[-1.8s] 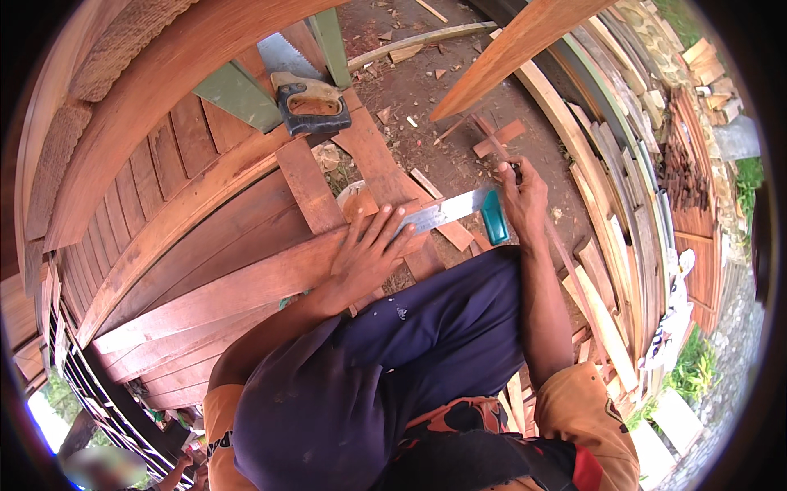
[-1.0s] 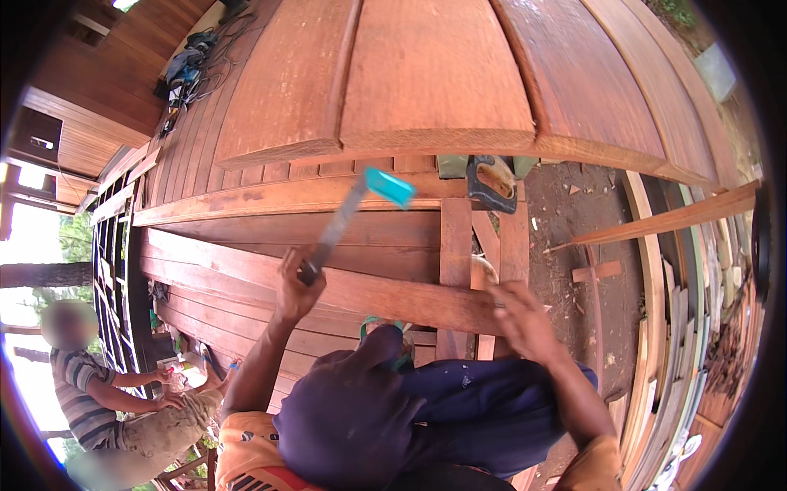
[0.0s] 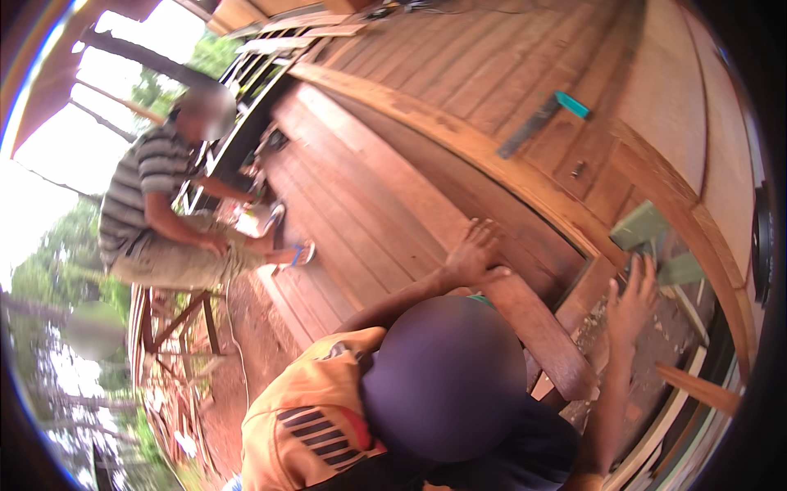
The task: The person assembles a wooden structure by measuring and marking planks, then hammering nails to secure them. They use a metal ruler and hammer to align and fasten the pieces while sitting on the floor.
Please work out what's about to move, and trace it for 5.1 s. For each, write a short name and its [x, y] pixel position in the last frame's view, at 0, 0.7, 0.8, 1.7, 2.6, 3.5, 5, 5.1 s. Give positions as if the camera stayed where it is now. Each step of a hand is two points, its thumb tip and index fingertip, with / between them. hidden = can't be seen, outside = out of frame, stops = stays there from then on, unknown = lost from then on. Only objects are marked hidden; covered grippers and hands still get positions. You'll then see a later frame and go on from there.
hand saw with black and tan handle: [648, 260] [627, 342] [616, 410] outside outside outside outside outside
long reddish wooden plank: [424, 209] [439, 221] [448, 227] [513, 298] [531, 297] [459, 366] [506, 429] [506, 429]
left hand: [510, 270]/[504, 232] [478, 278]/[495, 242] [482, 274]/[500, 240] [525, 250]/[535, 243] [525, 280]/[523, 267] [460, 351]/[483, 307] [640, 476]/[633, 462] [645, 472]/[638, 458]
right hand: [616, 282]/[636, 257] [572, 393]/[596, 379] [549, 452]/[572, 447] [471, 490]/outside [444, 470]/[447, 476] [440, 482]/[433, 485] outside/[470, 485] outside/[472, 485]

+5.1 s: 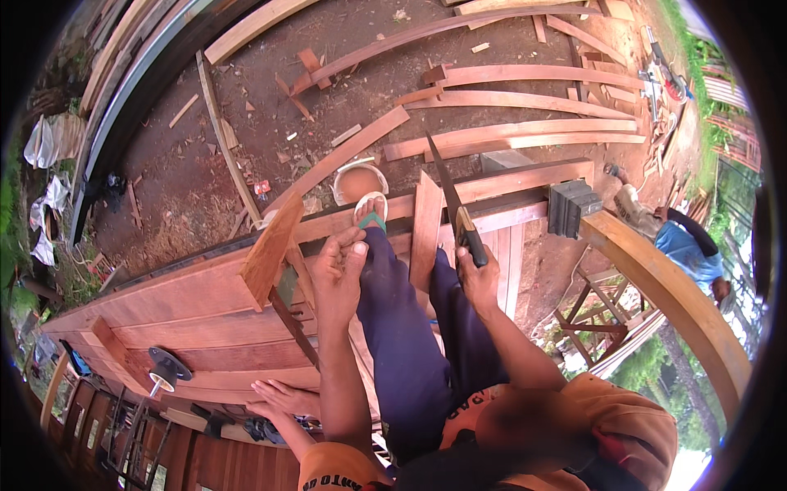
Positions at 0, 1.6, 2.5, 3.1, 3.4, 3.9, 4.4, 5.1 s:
hand saw with black and tan handle: [455, 209] [437, 247] [428, 248] [424, 248] [429, 266] [424, 223] [424, 213] [425, 244]
left hand: [362, 246]/[359, 232] [398, 175]/[398, 176] [402, 168]/[404, 173] [400, 166]/[402, 170] [400, 167]/[400, 171] [396, 167]/[400, 170] [398, 168]/[401, 170] [406, 169]/[407, 172]
right hand: [460, 248]/[463, 253] [436, 300]/[455, 279] [422, 299]/[443, 274] [421, 304]/[439, 280] [428, 317]/[447, 295] [419, 270]/[438, 247] [416, 262]/[436, 239] [426, 292]/[442, 271]

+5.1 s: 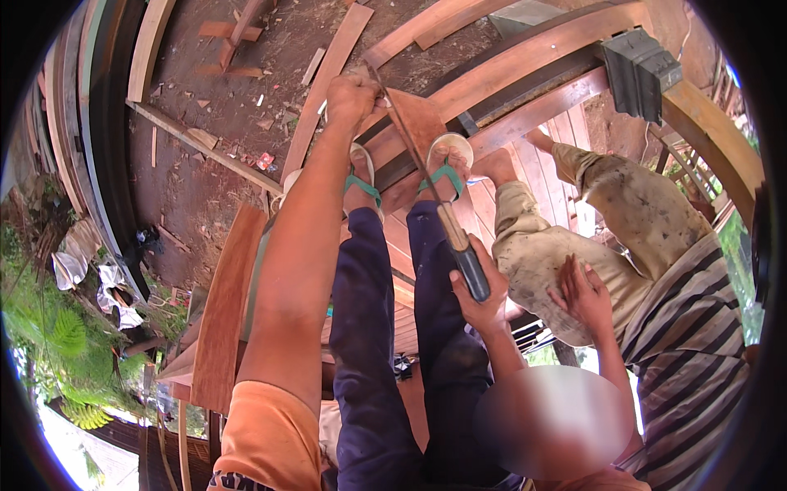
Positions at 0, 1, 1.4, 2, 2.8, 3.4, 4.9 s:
hand saw with black and tan handle: [435, 199] [447, 197] [457, 182] [437, 188] [431, 183] [431, 172] [429, 162]
left hand: [377, 87]/[381, 91] [367, 90]/[372, 89] [378, 124]/[382, 124] [378, 83]/[384, 89] stops
right hand: [453, 272]/[471, 233] [463, 270]/[481, 227] [474, 263]/[496, 222] [444, 256]/[467, 218] [449, 258]/[466, 215] [453, 242]/[468, 201] [450, 241]/[467, 189]

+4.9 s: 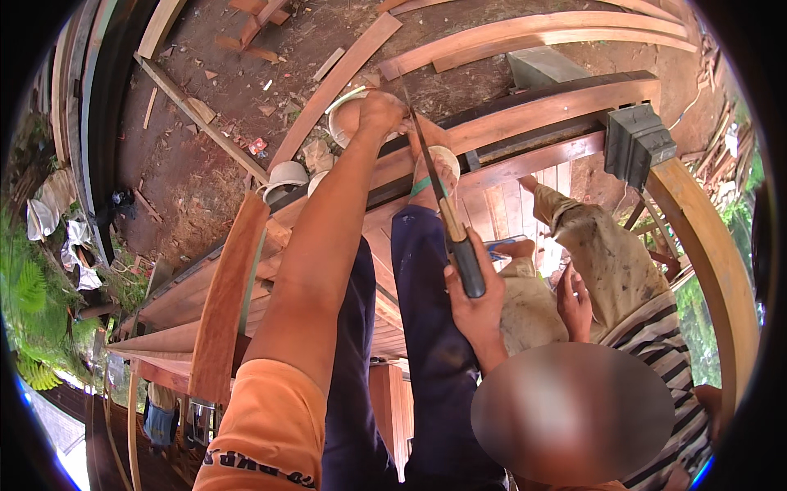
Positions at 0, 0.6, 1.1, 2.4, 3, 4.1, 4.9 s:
hand saw with black and tan handle: [441, 196] [427, 152] [438, 170] [438, 152] [443, 197] [425, 156] [425, 150]
left hand: [403, 110]/[404, 112] [405, 110]/[407, 112] [355, 263]/[357, 250] [242, 332]/[211, 314] [242, 331]/[211, 315] [247, 328]/[211, 310] [248, 331]/[211, 311]
right hand: [446, 268]/[469, 226] [433, 227]/[452, 183] [448, 227]/[461, 186] [442, 204]/[456, 168] [442, 245]/[461, 207] [434, 203]/[446, 168] [439, 192]/[448, 160]

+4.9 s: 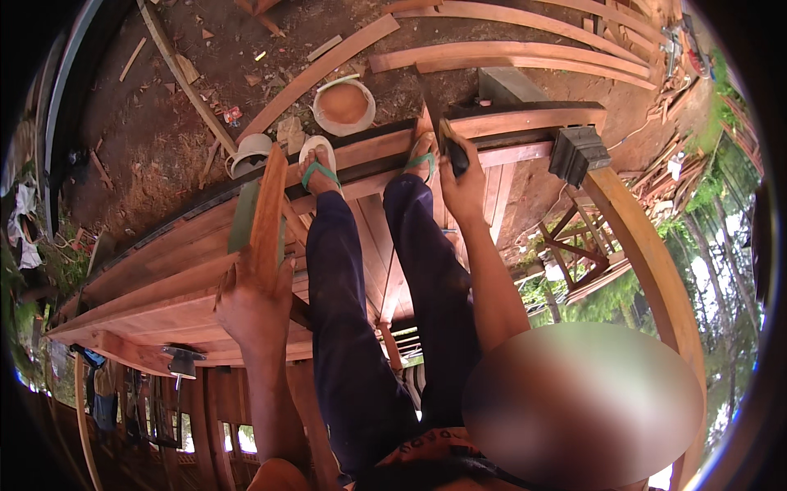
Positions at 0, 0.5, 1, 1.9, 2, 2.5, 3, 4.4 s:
hand saw with black and tan handle: [443, 130] [450, 150] [451, 152] [446, 132] [443, 129] [446, 145] [457, 175] [444, 136]
right hand: [449, 160]/[457, 140] [456, 186]/[465, 164] [458, 186]/[466, 163] [451, 162]/[459, 143] [448, 160]/[456, 142] [460, 184]/[470, 163] [466, 213]/[473, 190] [456, 170]/[464, 149]

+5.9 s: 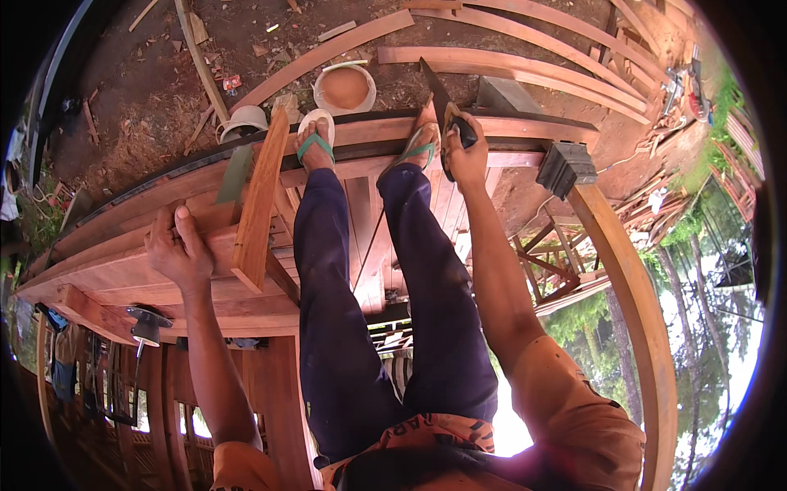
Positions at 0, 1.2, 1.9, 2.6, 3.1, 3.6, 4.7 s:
hand saw with black and tan handle: [446, 115] [447, 133] [459, 159] [443, 109] [442, 118] [444, 139] [443, 113]
right hand: [452, 137]/[460, 123] [453, 161]/[462, 143] [461, 162]/[469, 142] [446, 137]/[457, 122] [445, 152]/[454, 133] [446, 167]/[456, 148] [451, 151]/[460, 132]

